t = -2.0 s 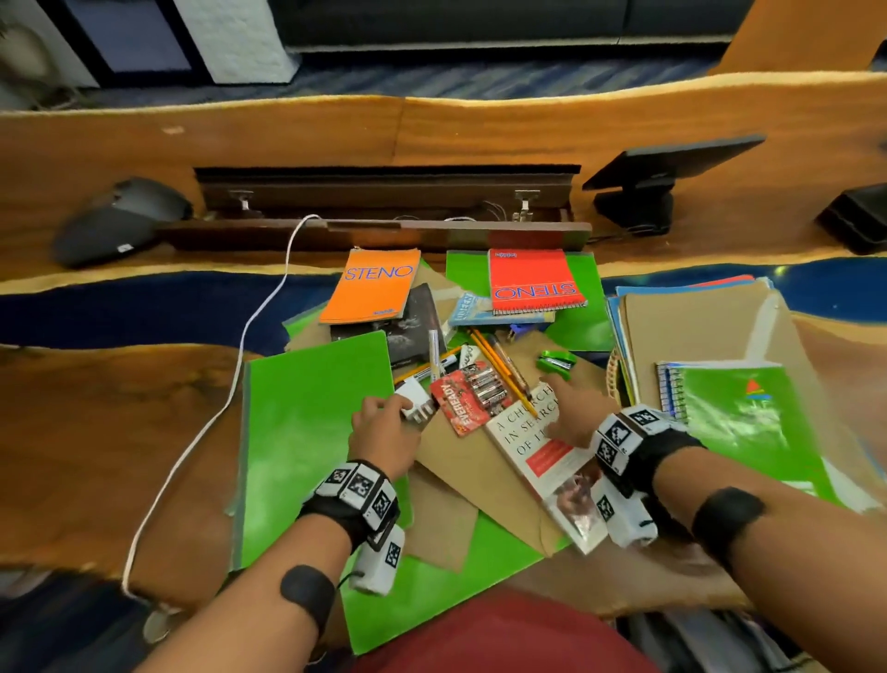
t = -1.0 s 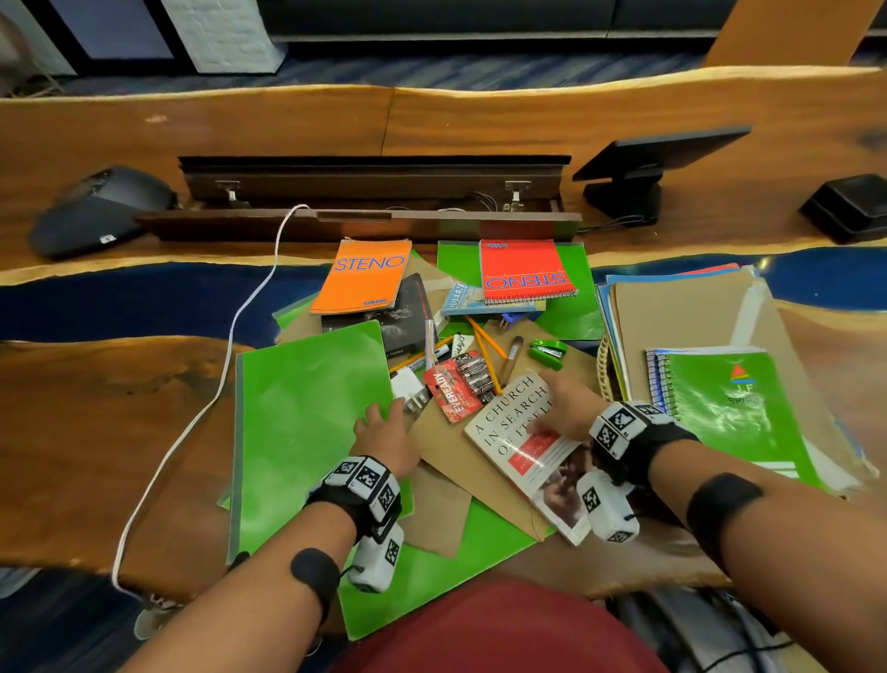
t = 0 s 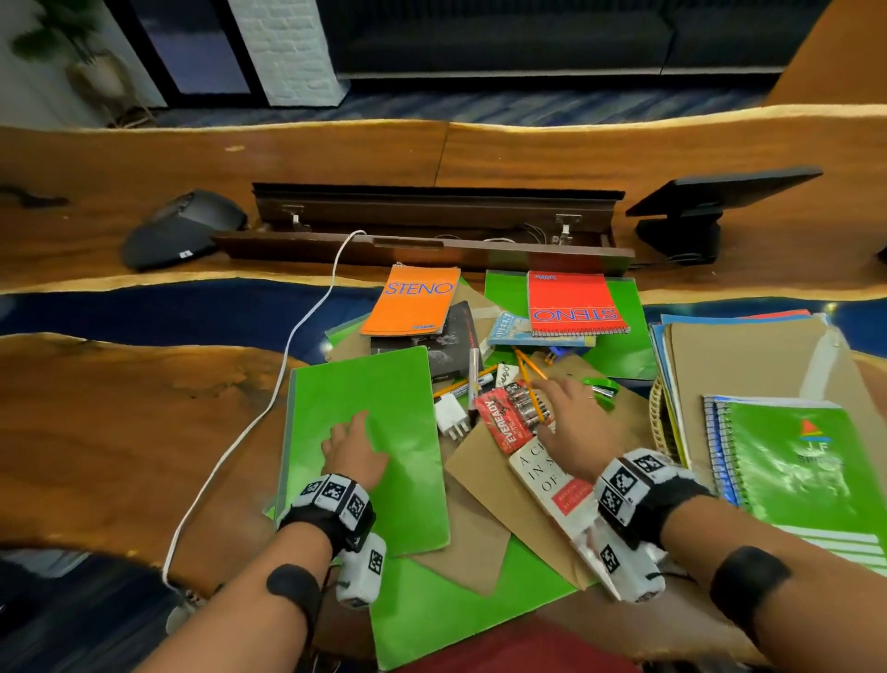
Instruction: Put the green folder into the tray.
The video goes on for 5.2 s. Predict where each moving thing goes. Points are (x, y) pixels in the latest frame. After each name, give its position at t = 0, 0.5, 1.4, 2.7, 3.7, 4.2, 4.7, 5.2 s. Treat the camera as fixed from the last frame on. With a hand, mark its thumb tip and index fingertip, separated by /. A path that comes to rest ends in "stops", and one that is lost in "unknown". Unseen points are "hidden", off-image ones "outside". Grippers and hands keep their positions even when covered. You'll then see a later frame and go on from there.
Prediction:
green folder with grey spine: (367, 444) (377, 447) (434, 297) (557, 337) (575, 326) (579, 328) (568, 321) (629, 241)
white paperback book: (568, 497) (595, 488) stops
green and blue spiral notebooks: (801, 479) (801, 479) (801, 479) (801, 479) (801, 479) (801, 479) (801, 479) (845, 488)
kraft envelope with white tape: (755, 364) (755, 364) (755, 364) (755, 364) (755, 364) (755, 364) (755, 364) (754, 390)
left hand: (380, 457)/(361, 413) (336, 455)/(283, 430) (376, 285)/(358, 266) (497, 351)/(493, 305) (515, 347)/(514, 296) (515, 348)/(520, 299) (506, 343)/(508, 294) (560, 295)/(545, 250)
right hand: (541, 430)/(531, 386) (456, 484)/(439, 464) (498, 389)/(498, 350) (672, 398)/(680, 366) (694, 330)/(675, 311) (695, 351)/(674, 327) (707, 336)/(688, 331) (774, 337)/(748, 346)

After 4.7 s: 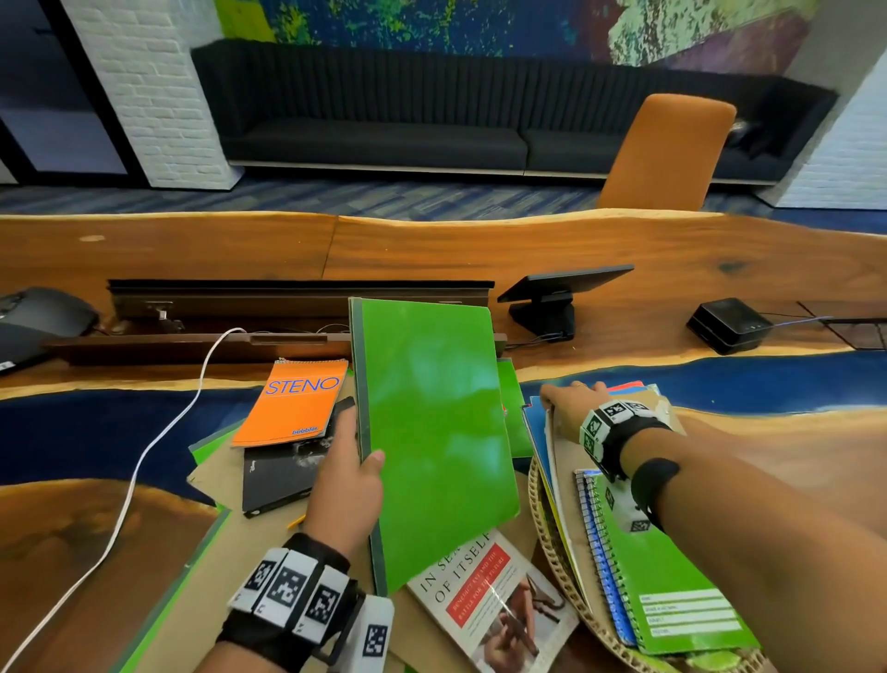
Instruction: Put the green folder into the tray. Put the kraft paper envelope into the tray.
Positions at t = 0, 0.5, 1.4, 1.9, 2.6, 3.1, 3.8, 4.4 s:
green folder with grey spine: (432, 427) (475, 349) (479, 360) (557, 345) (550, 425) (537, 431) hidden hidden
white paperback book: (485, 594) (485, 594) (485, 594) (485, 594) (485, 594) (485, 594) (485, 594) (470, 607)
green and blue spiral notebooks: (658, 566) (680, 564) (691, 570) (702, 568) (697, 556) (661, 556) stops
kraft envelope with white tape: (610, 437) (618, 458) (620, 459) (636, 459) (617, 447) (611, 438) stops
left hand: (377, 454)/(375, 404) (425, 400)/(407, 357) (440, 403)/(421, 359) (516, 408)/(471, 369) (569, 520)/(547, 475) (551, 516)/(536, 443) (397, 524)/(415, 516) (335, 618)/(331, 594)
right hand: (566, 416)/(551, 412) (613, 416)/(595, 426) (608, 426)/(590, 429) (626, 427)/(618, 433) (605, 407)/(587, 398) (649, 487)/(645, 457) (507, 516)/(492, 503) (445, 598)/(433, 531)

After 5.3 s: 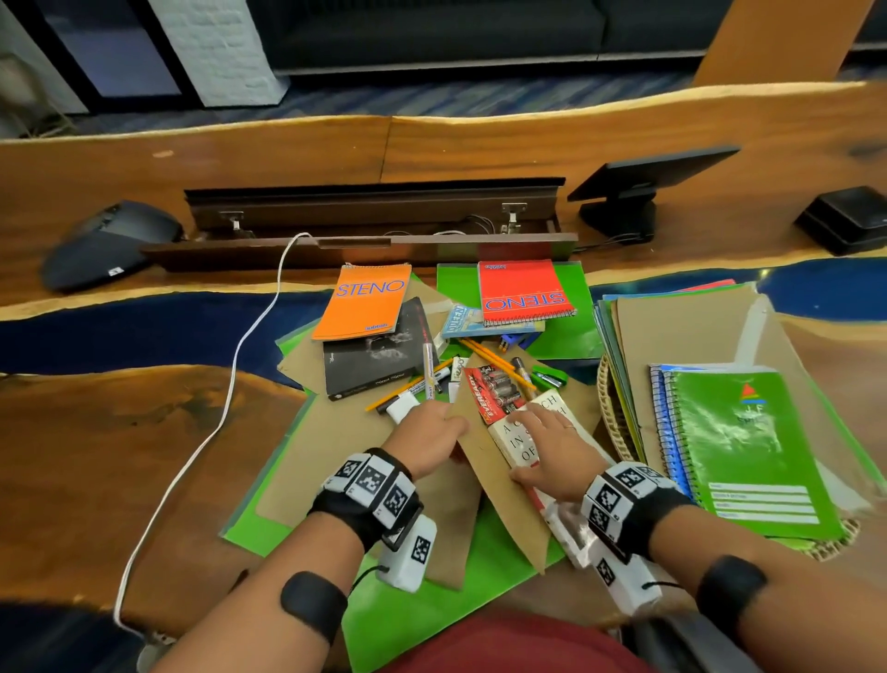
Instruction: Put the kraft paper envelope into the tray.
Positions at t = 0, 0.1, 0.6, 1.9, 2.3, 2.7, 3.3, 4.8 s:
kraft paper envelope: (496, 465) (495, 462) (495, 443) (601, 382) (609, 406) (570, 388) (554, 356) (648, 306)
white paperback book: (557, 472) (559, 469) (566, 467) (664, 481) stops
green and blue spiral notebooks: (739, 448) (739, 448) (739, 448) (739, 448) (739, 448) (739, 448) (732, 448) (782, 472)
left hand: (469, 422)/(461, 442) (469, 414)/(460, 437) (475, 370)/(449, 402) (509, 434)/(525, 367) (530, 396)/(522, 386) (512, 372)/(517, 353) (500, 382)/(513, 346) (604, 361)/(584, 309)
right hand: (510, 474)/(508, 418) (510, 471)/(510, 416) (515, 462)/(522, 412) (683, 370)/(691, 317) (683, 395)/(691, 365) (693, 345)/(676, 347) (703, 400)/(675, 363) (771, 382)/(746, 384)

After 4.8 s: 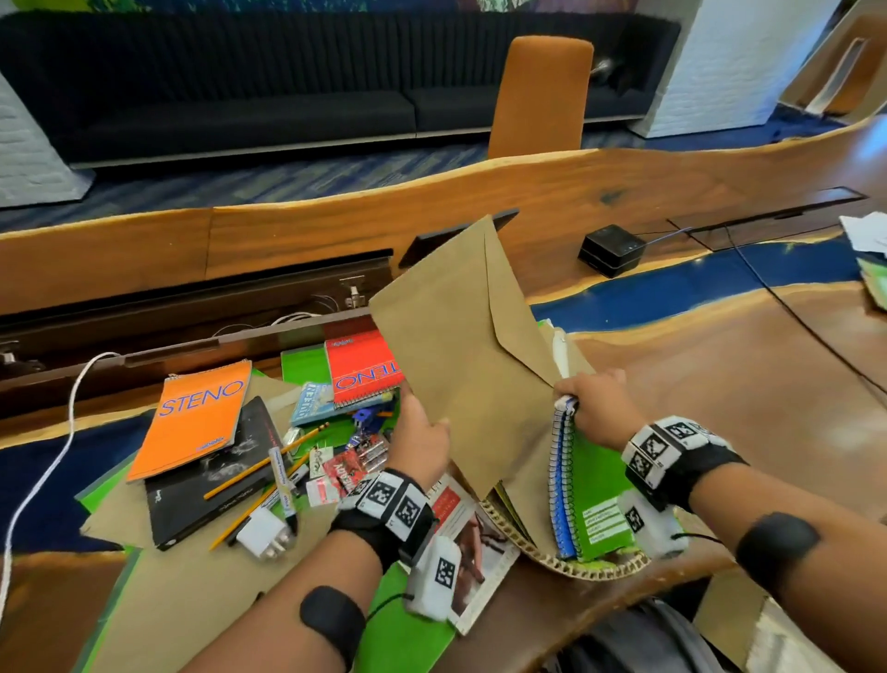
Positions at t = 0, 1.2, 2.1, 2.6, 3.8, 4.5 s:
kraft paper envelope: (468, 361) (510, 398) (531, 379) stops
kraft paper envelope: (194, 597) (194, 597) (194, 597) (269, 616) (297, 575) (307, 438)
green and blue spiral notebooks: (593, 486) (589, 456) (551, 482) (570, 487) stops
left hand: (440, 423)/(414, 378) (503, 474)/(499, 487) (488, 478)/(490, 477) (290, 540)/(300, 535) (278, 619)/(303, 578) (261, 513)/(272, 472)
right hand: (574, 403)/(558, 411) (576, 374)/(565, 389) (541, 425)/(499, 396) (405, 491)/(383, 499) (324, 459)/(316, 481) (365, 345)/(357, 370)

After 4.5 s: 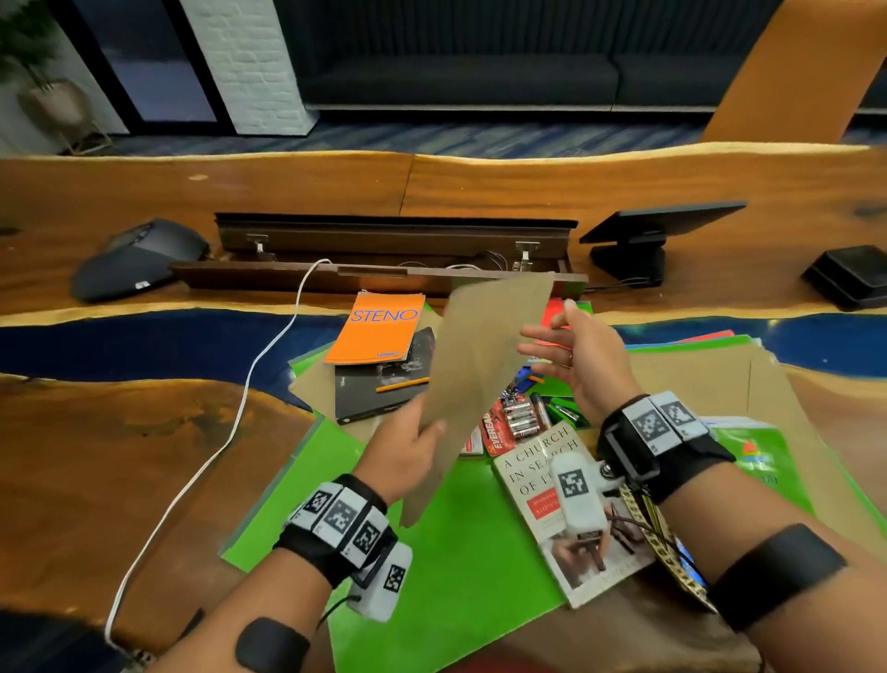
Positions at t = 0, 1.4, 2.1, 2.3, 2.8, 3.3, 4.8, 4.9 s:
kraft paper envelope: (474, 375) (493, 395) (656, 230) (687, 222) (619, 315) (590, 310) (717, 424) (712, 422)
green and blue spiral notebooks: (755, 472) (755, 472) (755, 472) (755, 472) (755, 472) (751, 513) (833, 488) (818, 485)
left hand: (440, 421)/(455, 390) (472, 365)/(472, 358) (531, 317)/(511, 285) (580, 341)/(562, 301) (542, 372)/(554, 350) (521, 369)/(532, 351) (670, 489)/(666, 466) (669, 488)/(650, 469)
right hand: (569, 303)/(555, 324) (541, 338)/(522, 339) (791, 263)/(777, 253) (801, 288)/(798, 275) (744, 422)/(701, 389) (719, 449)/(689, 422) (808, 388)/(777, 392) (798, 387)/(764, 395)

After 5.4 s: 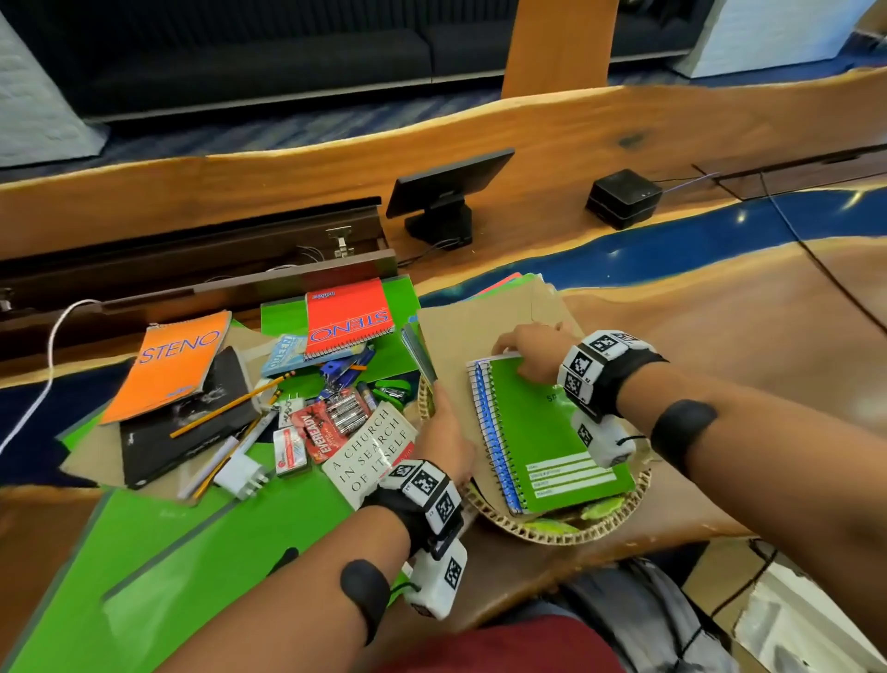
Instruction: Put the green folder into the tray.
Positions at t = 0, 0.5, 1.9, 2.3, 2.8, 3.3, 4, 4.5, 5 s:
kraft paper envelope: (468, 347) (438, 355) (438, 355) (438, 355) (438, 355) (438, 355) (438, 355) (417, 361) (415, 362)
green folder with grey spine: (243, 569) (243, 569) (264, 608) (222, 614) (140, 572) (170, 434) (236, 310) (248, 334) (249, 323)
white paperback book: (388, 469) (388, 469) (386, 490) (385, 490) (395, 489) stops
left hand: (465, 448)/(443, 378) (442, 433)/(445, 410) (177, 549)/(157, 544) (147, 523)/(131, 513) (71, 488)/(71, 454) (38, 408)/(13, 406) (220, 383)/(195, 343) (227, 401)/(200, 367) (231, 389)/(213, 357)
right hand: (526, 362)/(496, 359) (469, 355)/(452, 338) (347, 499)/(321, 484) (348, 491)/(318, 472) (344, 488)/(333, 474) (339, 402)/(351, 368) (452, 328)/(430, 310) (442, 320)/(423, 312) (460, 318)/(434, 313)

